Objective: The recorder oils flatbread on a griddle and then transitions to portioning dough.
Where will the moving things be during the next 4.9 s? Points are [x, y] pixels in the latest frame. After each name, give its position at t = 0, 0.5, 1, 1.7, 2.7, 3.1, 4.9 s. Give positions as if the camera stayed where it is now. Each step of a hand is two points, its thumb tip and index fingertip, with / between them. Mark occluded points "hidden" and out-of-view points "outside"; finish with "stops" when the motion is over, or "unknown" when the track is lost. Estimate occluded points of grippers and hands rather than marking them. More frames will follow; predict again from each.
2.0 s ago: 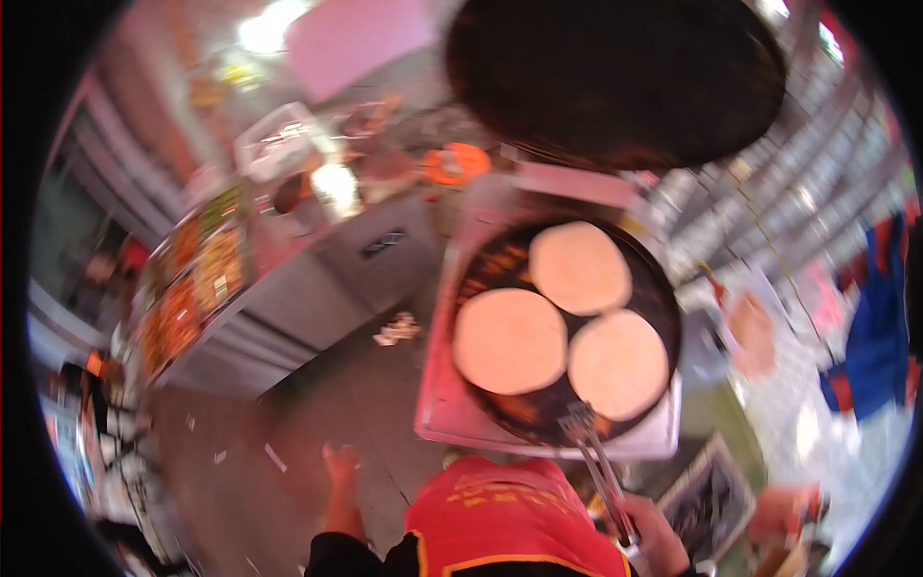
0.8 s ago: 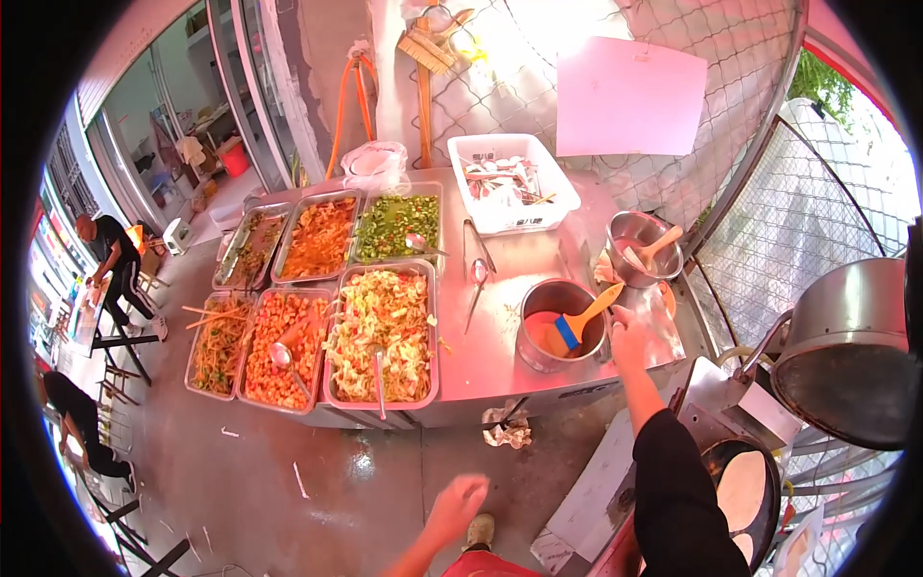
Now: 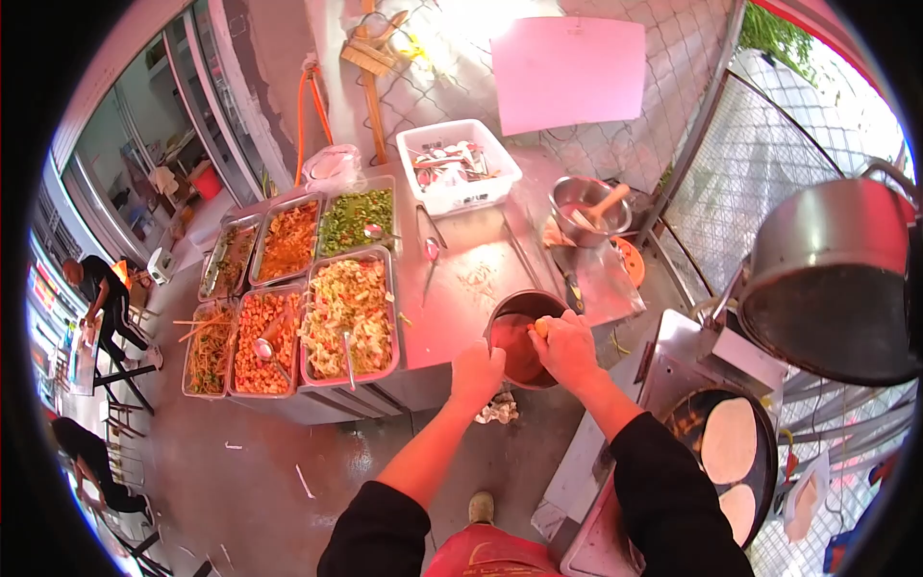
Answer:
steel oil pot: [528, 339] [650, 440] [631, 481] [619, 495] [618, 549] [593, 572] outside
orange and blue basting brush: [538, 332] [713, 433] [773, 429] [754, 467] [636, 549] [612, 563] [717, 466]
left hand: [495, 348]/[489, 357] [577, 448]/[581, 454] [561, 502]/[564, 507] [546, 521]/[551, 523] [572, 543]/[563, 541] [560, 558]/[552, 555] outside
right hand: [535, 333]/[546, 334] [710, 418]/[699, 417] [770, 425]/[766, 430] [741, 468]/[741, 468] [620, 533]/[621, 530] [600, 546]/[601, 544] [711, 457]/[709, 459]

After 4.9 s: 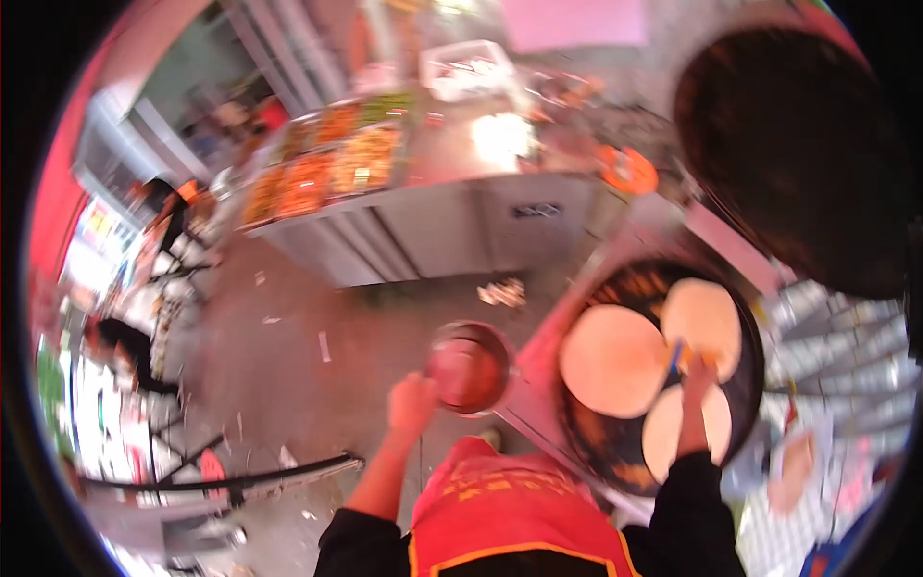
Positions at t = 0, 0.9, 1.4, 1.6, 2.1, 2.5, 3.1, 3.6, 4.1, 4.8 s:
steel oil pot: [467, 368] [470, 367] [472, 371] [470, 369] [500, 365] [625, 373] [612, 369] stops
orange and blue basting brush: [688, 358] [585, 389] [609, 422] [633, 334] [659, 391] [615, 382] [744, 434] [721, 470] [716, 453] [703, 454]
left hand: [431, 384]/[426, 393] [427, 377]/[425, 386] [429, 381]/[424, 390] [429, 381]/[425, 390] [459, 369]/[457, 369] [583, 365]/[574, 361] [577, 361]/[571, 355] [566, 369]/[562, 363] [571, 367]/[571, 359] [562, 370]/[564, 362]
right hand: [686, 353]/[685, 356] [600, 383]/[602, 385] [620, 413]/[620, 401] [631, 348]/[626, 336] [664, 386]/[659, 392] [625, 385]/[630, 377] [742, 433]/[742, 431] [720, 468]/[719, 471] [725, 455]/[721, 456] [711, 459]/[709, 455]

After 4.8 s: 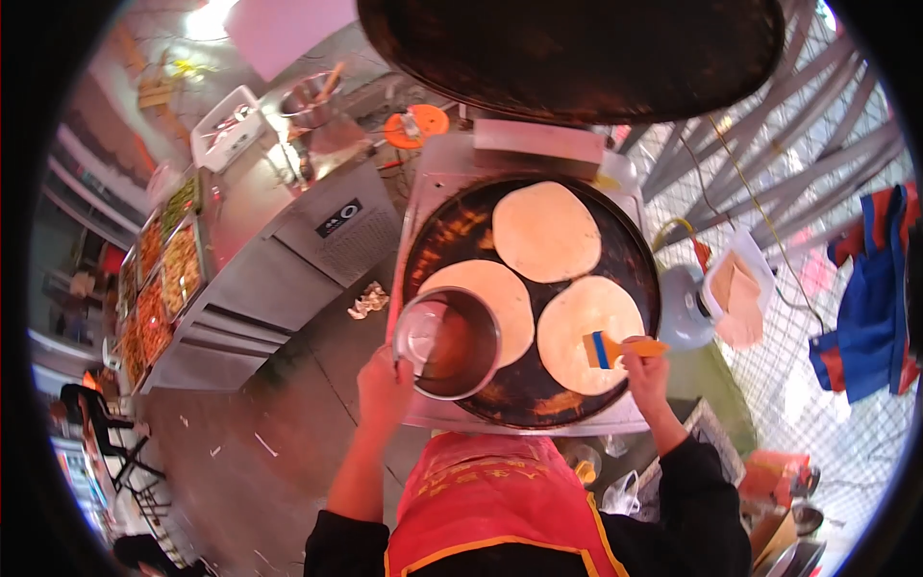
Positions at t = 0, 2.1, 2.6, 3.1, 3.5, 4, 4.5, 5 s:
steel oil pot: [447, 342] [224, 201] [224, 201] [224, 201] [224, 201] [224, 201] hidden hidden
orange and blue basting brush: [617, 349] [223, 183] [223, 183] [223, 183] [223, 183] [223, 183] hidden hidden
round griddle lid: [570, 50] [570, 50] [541, 98] [519, 137] [505, 161] hidden hidden hidden
left hand: [404, 363]/[404, 353] [253, 340]/[263, 349] [338, 493]/[349, 497] [352, 499]/[356, 505] [298, 515]/[310, 518] [223, 550]/[231, 555] [233, 534]/[232, 544] [279, 573]/outside
right hand: [624, 354]/[621, 350] [193, 76]/[214, 67] unknown

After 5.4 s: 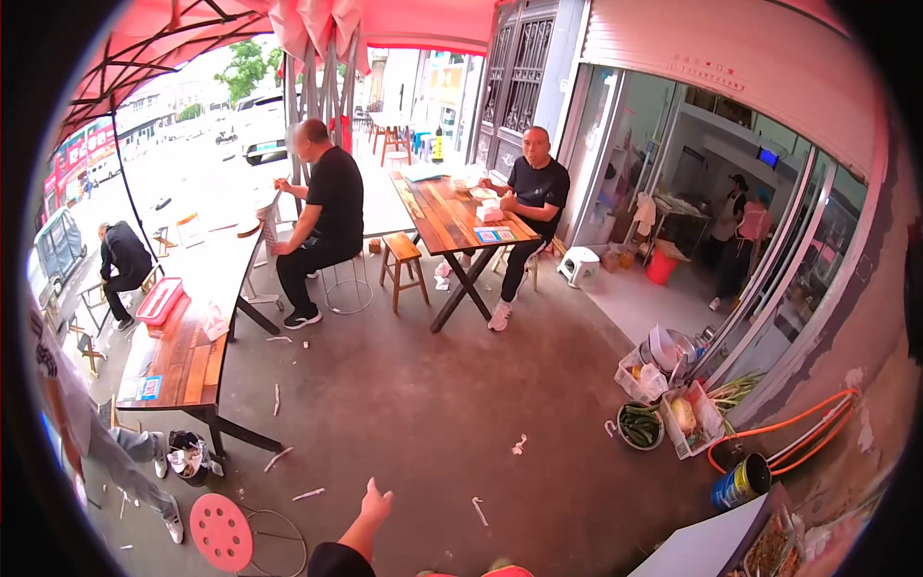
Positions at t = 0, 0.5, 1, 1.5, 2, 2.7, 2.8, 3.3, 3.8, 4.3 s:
left hand: [392, 495]/[369, 480] [427, 469]/[408, 469] [453, 429]/[436, 429] [483, 375]/[468, 376] [480, 376]/[467, 378] [489, 368]/[478, 369] [489, 367]/[478, 368] [504, 363]/[492, 365] [528, 325]/[520, 327] [545, 314]/[542, 314]

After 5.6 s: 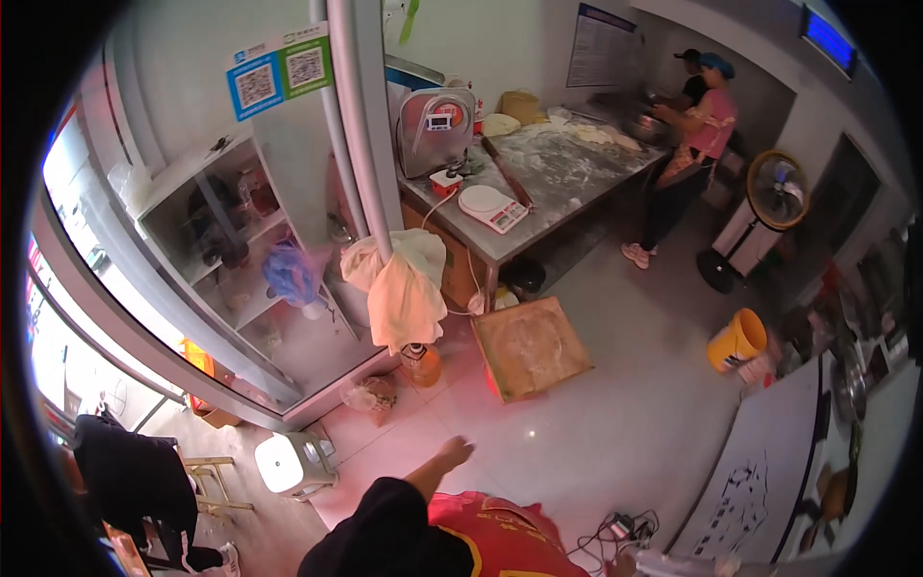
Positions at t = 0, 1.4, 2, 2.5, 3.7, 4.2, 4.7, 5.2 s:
wooden rolling pin: [506, 172] [489, 168] [461, 172] stops
white kitchen scale: [492, 208] [492, 208] [492, 208] [470, 220] [510, 194] [501, 197] stops
left hand: [471, 447]/[463, 448] [509, 208]/[498, 203] [483, 226]/[471, 231] [473, 237]/[471, 241] [495, 178]/[482, 171] [527, 166]/[515, 158] stops
right hand: [604, 560]/[610, 554] [651, 236]/[647, 232] [531, 176]/[517, 179] [497, 213]/[489, 217] [526, 185]/[520, 187] [545, 122]/[544, 120] [527, 123]/[528, 117] [532, 102]/[534, 101]

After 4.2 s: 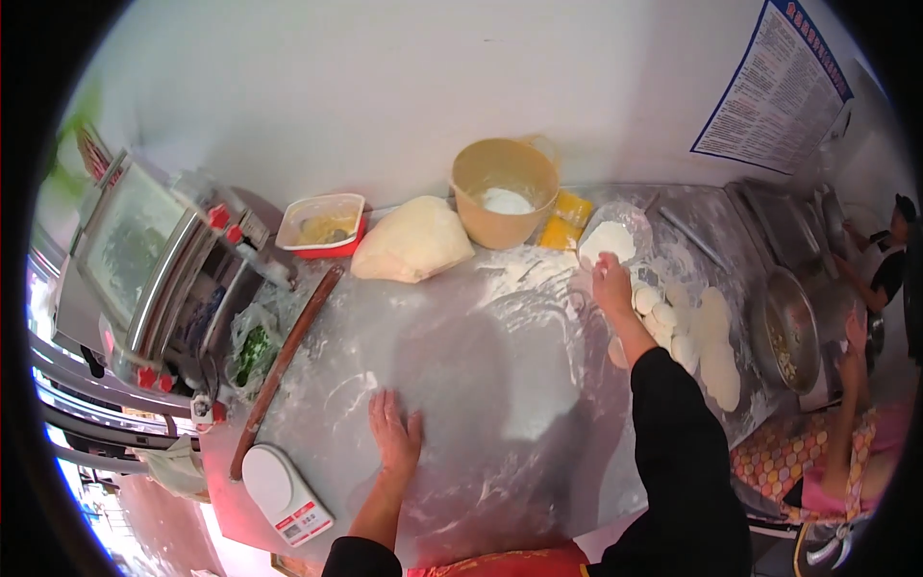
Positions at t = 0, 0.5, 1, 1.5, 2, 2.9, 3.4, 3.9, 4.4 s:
yellow dough scraper: [564, 221] [572, 237] [576, 214] [552, 351] [555, 368] [561, 347] [413, 221] [388, 227] [525, 340]
cut piece of dough: hidden hidden hidden hidden hidden hidden hidden [392, 277] [409, 266]
left hand: [413, 419]/[390, 396] [423, 420]/[399, 399] [420, 417]/[396, 396] [426, 403]/[398, 380] [440, 267]/[430, 239] [437, 428]/[449, 391] [421, 250]/[387, 227] [420, 283]/[401, 260] [413, 271]/[375, 238]
right hand: [592, 269]/[597, 257] [582, 226]/[597, 209] [593, 197]/[603, 193] [558, 337]/[563, 322] [584, 382]/[593, 370] [583, 363]/[591, 346] [439, 231]/[424, 186] [411, 239]/[383, 204] [529, 340]/[557, 298]

